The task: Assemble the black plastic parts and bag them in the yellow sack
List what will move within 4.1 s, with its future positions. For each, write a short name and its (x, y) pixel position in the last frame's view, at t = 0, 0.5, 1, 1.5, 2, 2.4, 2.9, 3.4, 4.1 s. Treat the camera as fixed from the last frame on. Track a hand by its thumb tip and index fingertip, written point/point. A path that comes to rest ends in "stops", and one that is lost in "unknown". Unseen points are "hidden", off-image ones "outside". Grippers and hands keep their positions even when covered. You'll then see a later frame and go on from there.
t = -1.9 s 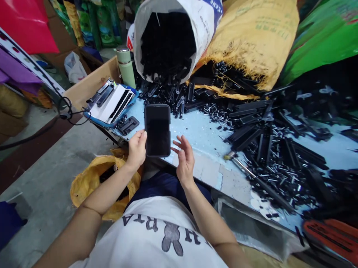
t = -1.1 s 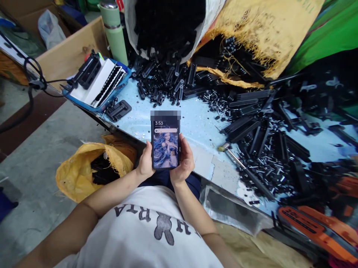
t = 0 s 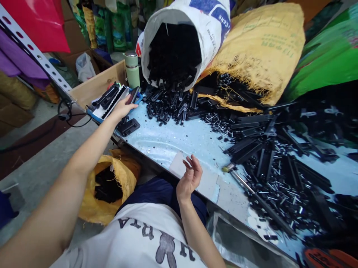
black smartphone: (133, 96) (126, 98) (128, 104) hidden hidden hidden hidden hidden hidden
short black plastic link: hidden hidden hidden hidden hidden (191, 156) (191, 164) (198, 163) (207, 160)
long black plastic housing: hidden hidden hidden hidden hidden (267, 154) (215, 163) (211, 173) (213, 170)
left hand: (137, 106)/(132, 95) (129, 107)/(122, 96) (124, 108)/(122, 104) (168, 102)/(163, 94) (181, 106)/(180, 105) (187, 154)/(187, 148) (189, 167)/(188, 166) (199, 165)/(197, 158) (204, 163)/(209, 156)
right hand: (191, 171)/(193, 159) (190, 171)/(190, 161) (184, 169)/(183, 162) (189, 169)/(188, 162) (259, 161)/(271, 157) (252, 157)/(266, 151) (214, 164)/(218, 153) (208, 166)/(205, 156) (206, 169)/(209, 153)

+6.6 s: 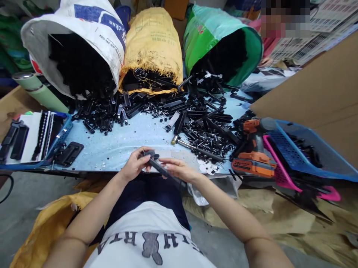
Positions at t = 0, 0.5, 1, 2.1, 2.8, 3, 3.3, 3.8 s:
short black plastic link: hidden (134, 158) (132, 158) (140, 164) stops
forked black plastic arm: (163, 171) (168, 167) (166, 163) (169, 158) stops
left hand: (154, 157)/(156, 152) (157, 160)/(159, 154) (161, 171)/(157, 155) (153, 120)/(156, 115) (142, 133)/(142, 133) (132, 147)/(132, 147) (134, 153)/(136, 153) (135, 155)/(139, 151)
right hand: (168, 165)/(158, 162) (167, 170)/(169, 165) (163, 168)/(169, 165) (167, 164)/(170, 160) (194, 128)/(195, 126) (193, 127)/(196, 126) (181, 134)/(180, 134) (162, 155)/(163, 156)

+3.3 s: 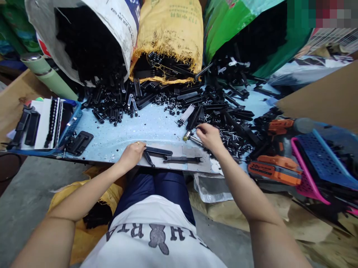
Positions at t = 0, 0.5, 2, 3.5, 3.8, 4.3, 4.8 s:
long black plastic housing: (158, 151) (159, 151) (166, 193) (144, 123) stops
forked black plastic arm: (183, 159) (183, 159) (183, 203) (147, 119) stops
short black plastic link: hidden hidden hidden (135, 131) (152, 142) (157, 143) (151, 147)
long black plastic housing: hidden hidden hidden (159, 144) (164, 148) (165, 146) (166, 151)
left hand: (144, 147)/(146, 147) (145, 150)/(149, 145) (159, 177)/(158, 180) (140, 129)/(140, 130) (154, 144)/(156, 136) (156, 146)/(158, 135) (158, 152)/(165, 143)
right hand: (196, 130)/(195, 130) (173, 152)/(174, 152) (182, 190)/(179, 185) (159, 147)/(157, 137) (163, 141)/(158, 133) (163, 151)/(161, 135) (204, 124)/(208, 115)

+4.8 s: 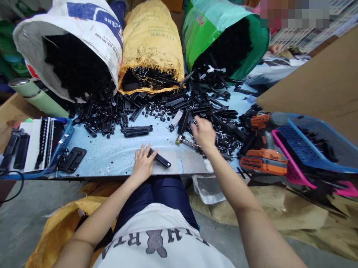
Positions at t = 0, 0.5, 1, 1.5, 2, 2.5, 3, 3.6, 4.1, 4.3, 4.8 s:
short black plastic link: (144, 155) (139, 159) (136, 162) (136, 162) (134, 164) (136, 163) (136, 163) (142, 170) stops
long black plastic housing: (159, 158) (149, 159) (153, 160) (154, 162) (152, 162) (156, 161) (153, 160) stops
forked black plastic arm: hidden (170, 151) (171, 168) (171, 170) (174, 164) (176, 160) (172, 162) stops
left hand: (152, 159)/(158, 150) (146, 161)/(148, 156) (157, 162)/(160, 155) (167, 177)/(162, 160) (163, 169)/(160, 159) (163, 167)/(159, 157) (163, 167)/(159, 158) (156, 136)/(155, 133) (147, 116)/(148, 115) (135, 140)/(137, 137) (137, 165)/(141, 160)
right hand: (192, 127)/(194, 119) (182, 161)/(172, 159) (172, 167)/(175, 162) (170, 173)/(173, 169) (170, 165)/(171, 163) (161, 157)/(159, 156) (164, 156)/(162, 154) (168, 149)/(167, 145) (173, 131)/(172, 132) (170, 132)/(168, 131) (164, 152)/(163, 151)

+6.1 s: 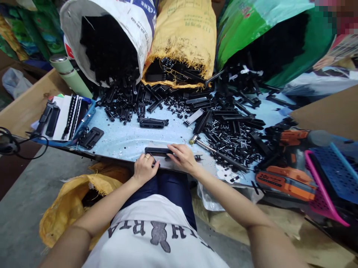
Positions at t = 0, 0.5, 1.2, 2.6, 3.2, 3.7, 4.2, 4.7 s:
long black plastic housing: (158, 151) (156, 151) (166, 150) (171, 115) stops
forked black plastic arm: (185, 157) (187, 158) (180, 158) (174, 113) stops
short black plastic link: hidden hidden hidden hidden (123, 115) (128, 129) (151, 140) (157, 137)
short black plastic link: hidden hidden hidden hidden (131, 118) (135, 128) stops
long black plastic housing: hidden hidden hidden hidden (182, 134) (167, 148) (163, 141) (164, 142)
left hand: (160, 160)/(156, 161) (154, 158)/(151, 161) (165, 156)/(162, 149) (139, 110)/(136, 108) (133, 124)/(128, 119) (128, 132)/(128, 125) (153, 141)/(154, 137) (156, 138)/(159, 130)
right hand: (167, 156)/(163, 147) (155, 153)/(146, 145) (179, 162)/(189, 161) (195, 121)/(189, 120) (174, 127)/(173, 122) (172, 158)/(163, 158) (164, 137)/(161, 131) (164, 147)/(163, 133)

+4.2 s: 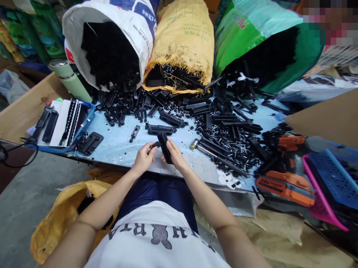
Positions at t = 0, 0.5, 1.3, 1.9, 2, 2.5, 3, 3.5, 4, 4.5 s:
short black plastic link: (153, 147) (160, 144) hidden hidden hidden (149, 153) (151, 152) (150, 153) (149, 155) (156, 162)
long black plastic housing: (165, 147) (166, 149) (164, 156) (164, 156) (164, 157) (165, 157) (166, 156) (166, 157) (165, 158) (165, 160)
forked black plastic arm: hidden hidden hidden hidden hidden hidden hidden (227, 106) (237, 119) (188, 169)
left hand: (155, 147)/(156, 143) (159, 145)/(162, 137) (160, 155)/(166, 151) (162, 158)/(167, 151) (162, 158)/(168, 151) (165, 159)/(168, 152) (163, 157)/(172, 150) (162, 158)/(170, 151) (165, 159)/(170, 154) (179, 155)/(179, 149)
right hand: (166, 143)/(163, 137) (167, 154)/(165, 140) (238, 135)/(237, 133) (243, 131)/(247, 124) (251, 132)/(255, 131) (246, 126)/(248, 126) (223, 95)/(238, 92) (221, 102)/(229, 103) (235, 122)/(239, 120) (190, 175)/(187, 167)

